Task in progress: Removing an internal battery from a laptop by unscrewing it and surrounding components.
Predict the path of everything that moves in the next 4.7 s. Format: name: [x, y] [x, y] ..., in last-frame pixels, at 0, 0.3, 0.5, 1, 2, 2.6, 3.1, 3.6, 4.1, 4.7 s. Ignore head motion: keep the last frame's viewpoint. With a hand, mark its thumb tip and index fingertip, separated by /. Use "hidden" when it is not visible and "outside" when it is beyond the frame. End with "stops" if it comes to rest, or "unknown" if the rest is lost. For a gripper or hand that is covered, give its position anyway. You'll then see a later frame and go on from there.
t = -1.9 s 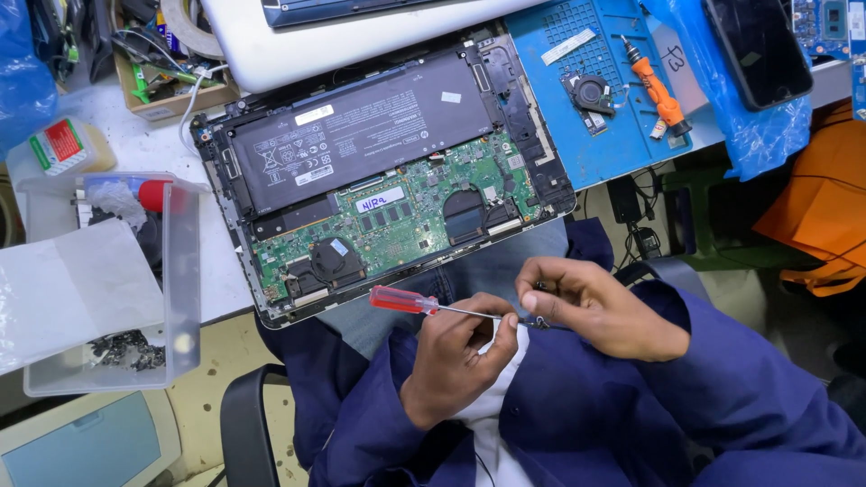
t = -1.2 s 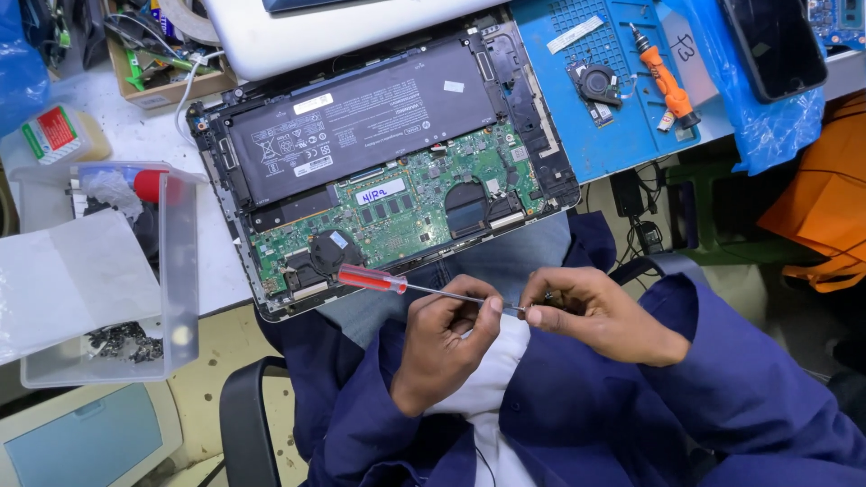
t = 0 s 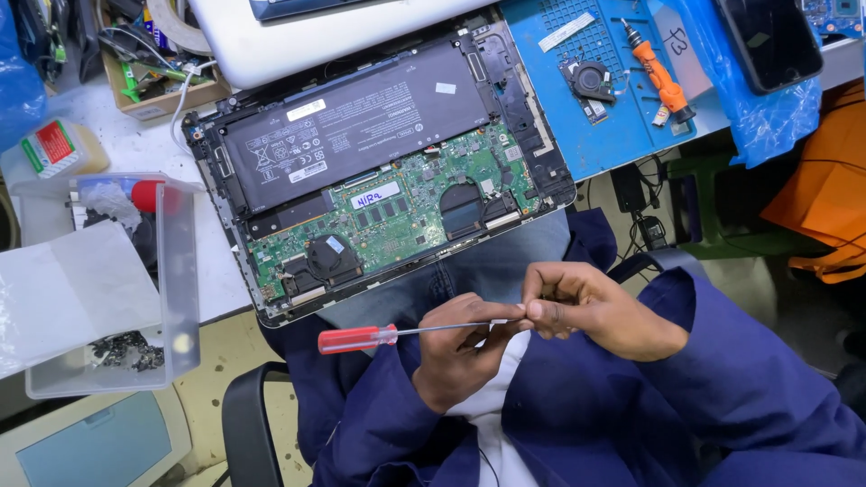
red-handled screwdriver: [426, 329] [430, 344] [435, 367] [366, 350] [370, 341] [390, 329] [372, 327] [357, 310] [353, 267] outside
left hand: [531, 324]/[521, 316] [533, 326]/[528, 322] [538, 343]/[540, 344] [493, 329]/[487, 318] [485, 319]/[482, 306] [488, 316]/[477, 311] [482, 315]/[478, 307] [473, 305]/[469, 311] [429, 312]/[433, 328] [345, 94]/[330, 76]
right hand: [525, 307]/[536, 322] [524, 299]/[536, 316] [546, 244]/[552, 263] [723, 147]/[742, 198] outside unknown

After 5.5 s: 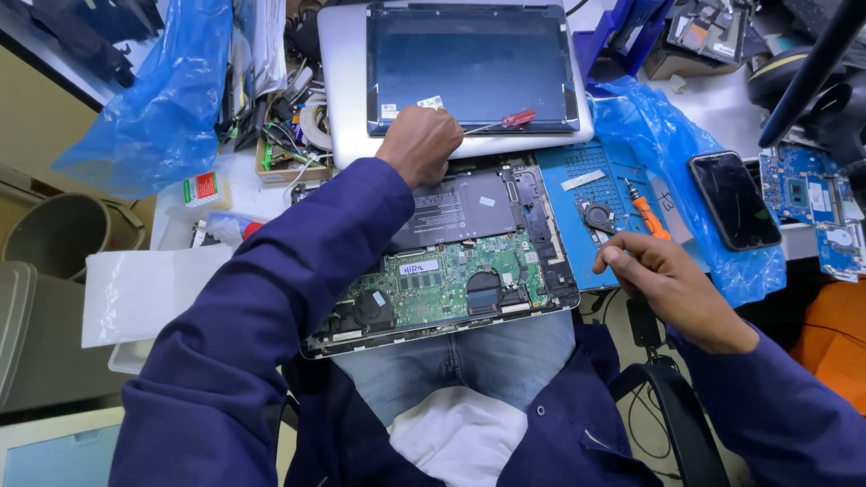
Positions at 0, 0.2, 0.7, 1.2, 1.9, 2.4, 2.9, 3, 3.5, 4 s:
red-handled screwdriver: [484, 127] [485, 103] [486, 17] [498, 127] [480, 214] [448, 368] [393, 345] [359, 337] [553, 265] [589, 274]
silver laptop: [453, 81] [462, 72] [488, 35] [455, 72] [397, 83] stops
dark blue laptop bottom cover: [471, 68] [471, 59] [499, 11] [466, 71] [470, 117] stops
left hand: [431, 139]/[431, 154] [454, 123]/[424, 129] [448, 57]/[420, 34] [457, 154]/[447, 135] [480, 216]/[491, 183] [418, 415]/[435, 393] [351, 405]/[391, 407] [320, 399]/[376, 406] [507, 320]/[517, 328] [503, 175]/[507, 206]
right hand: [605, 251]/[595, 277] [577, 230]/[581, 258] [513, 168]/[502, 184] [539, 214]/[522, 230] [365, 240]/[360, 258] [171, 327]/[165, 340] [202, 334]/[54, 379] [200, 303]/[64, 333] [550, 257]/[537, 228] [587, 245]/[574, 232]

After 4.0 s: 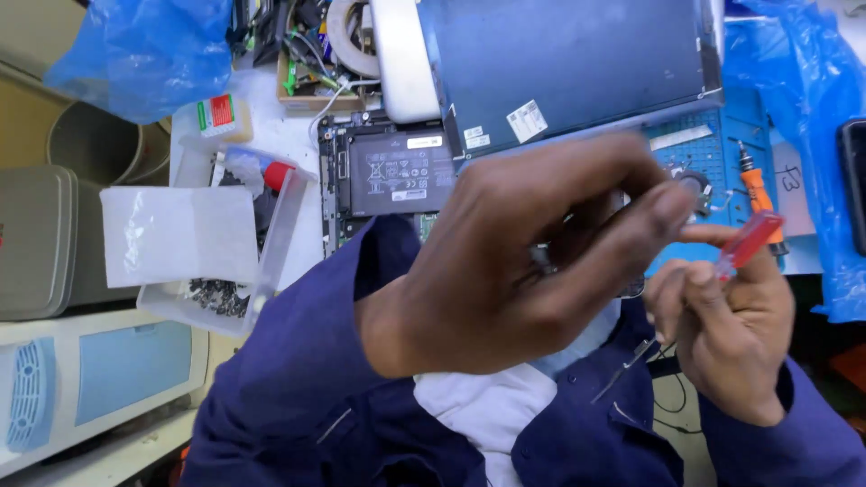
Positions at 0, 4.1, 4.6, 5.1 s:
red-handled screwdriver: [690, 300] outside [849, 239] [781, 304]
left hand: [648, 229]/[632, 258] [428, 356]/[432, 352] [438, 356]/[437, 345] [420, 328]/[436, 339]
right hand: [699, 265]/[678, 239] [842, 166]/outside unknown

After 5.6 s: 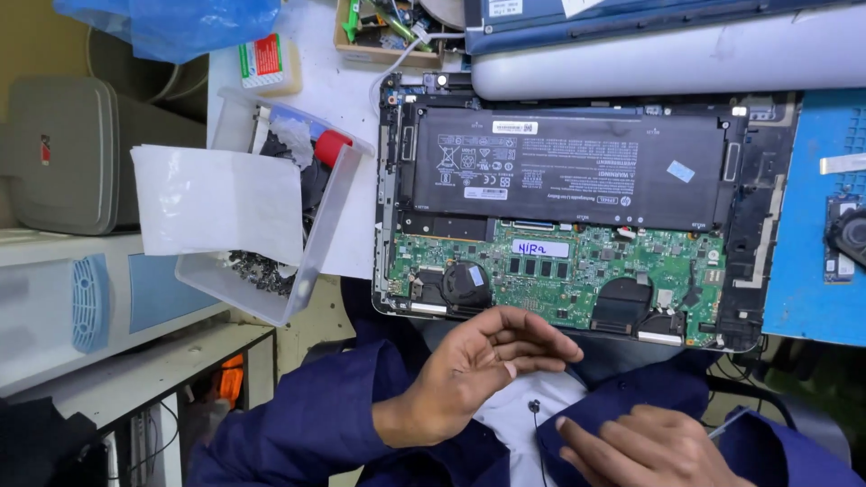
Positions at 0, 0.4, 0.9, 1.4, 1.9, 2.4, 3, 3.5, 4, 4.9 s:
red-handled screwdriver: [663, 460] [626, 455] [626, 444] [624, 444] [652, 454] outside [771, 386] [729, 376] [717, 367] [713, 358]
left hand: [527, 357]/[548, 337] [545, 373]/[574, 341] [544, 383]/[573, 344] [548, 400]/[579, 352] [557, 391]/[577, 358] [591, 386]/[605, 374] [646, 422]/[661, 387] [615, 416]/[612, 425] [623, 417]/[616, 395] [607, 388]/[653, 354]
right hand: [564, 453]/[560, 426] [573, 416]/[555, 379] [571, 412]/[553, 379] [567, 422]/[544, 389] [587, 425]/[570, 397] outside [786, 370]/[711, 396] [733, 357]/[683, 392] [719, 353]/[667, 389] [715, 340]/[659, 368]

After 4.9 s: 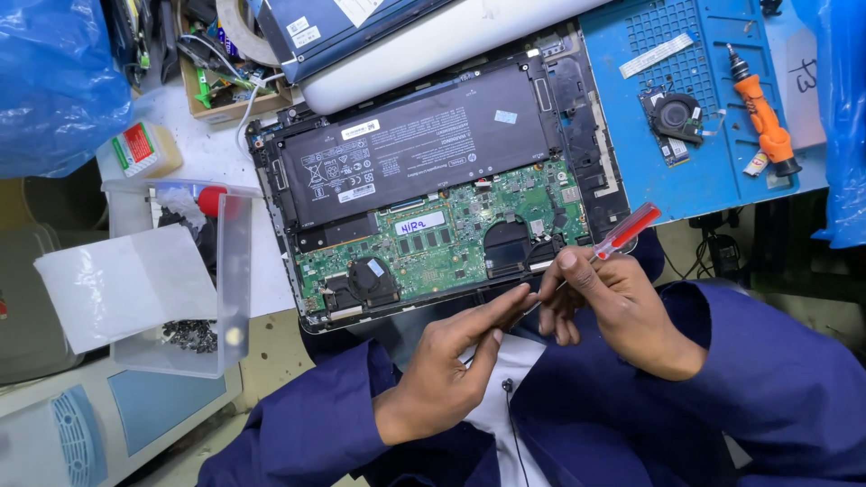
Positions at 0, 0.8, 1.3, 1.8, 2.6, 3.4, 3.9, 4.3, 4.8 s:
red-handled screwdriver: [575, 273] [611, 300] [605, 313] [361, 230] [188, 300] [72, 386] [193, 309] [233, 302] [261, 259]
left hand: [500, 332]/[521, 287] [496, 363]/[496, 312] [339, 282]/[336, 259] [343, 296]/[325, 270] [343, 269]/[335, 258] [287, 296]/[253, 259] [313, 270]/[266, 258] [298, 273]/[268, 267] [248, 274]/[265, 245]
right hand: [564, 256]/[544, 299] [569, 311]/[556, 320] [571, 330]/[571, 304] [355, 287]/[340, 226] [230, 277]/[92, 268] [49, 371]/[52, 341] [194, 315]/[160, 263] [211, 323]/[203, 293] [252, 274]/[265, 258]

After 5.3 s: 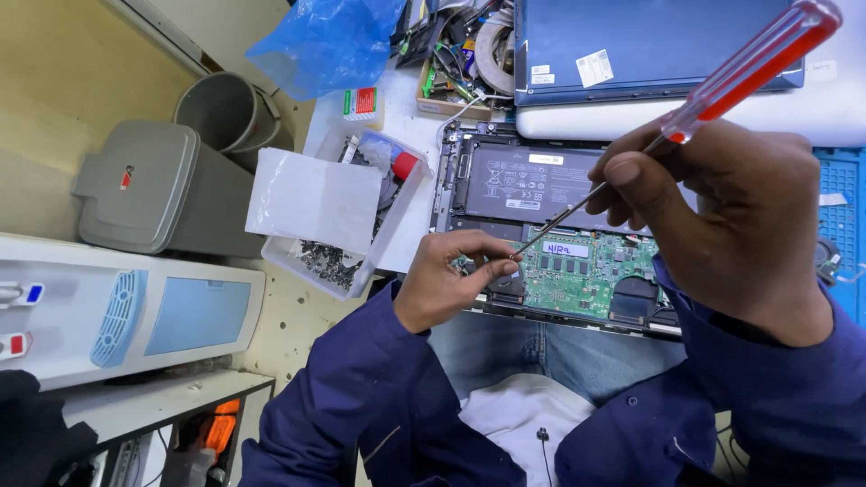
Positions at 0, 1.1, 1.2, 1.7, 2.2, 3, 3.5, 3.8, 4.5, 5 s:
red-handled screwdriver: [636, 160] [545, 248] [555, 251] [553, 258] [557, 285] [571, 274] [552, 277] [581, 263] [708, 249] [810, 362]
left hand: [515, 266]/[517, 255] [529, 291]/[535, 281] [530, 293]/[536, 283] [525, 288]/[533, 281] [529, 296]/[534, 277] [573, 293]/[578, 253] [563, 291]/[551, 266] [516, 257]/[538, 232] [570, 274]/[584, 257] [502, 308]/[521, 250]
right hand: [608, 161]/[607, 175] [529, 256]/[551, 219] [546, 258]/[554, 178] [542, 267]/[520, 198] [559, 272]/[542, 274] [627, 240]/[577, 252] [544, 317]/[529, 233] [583, 265]/[567, 195] [706, 233]/[731, 125] [827, 371]/outside

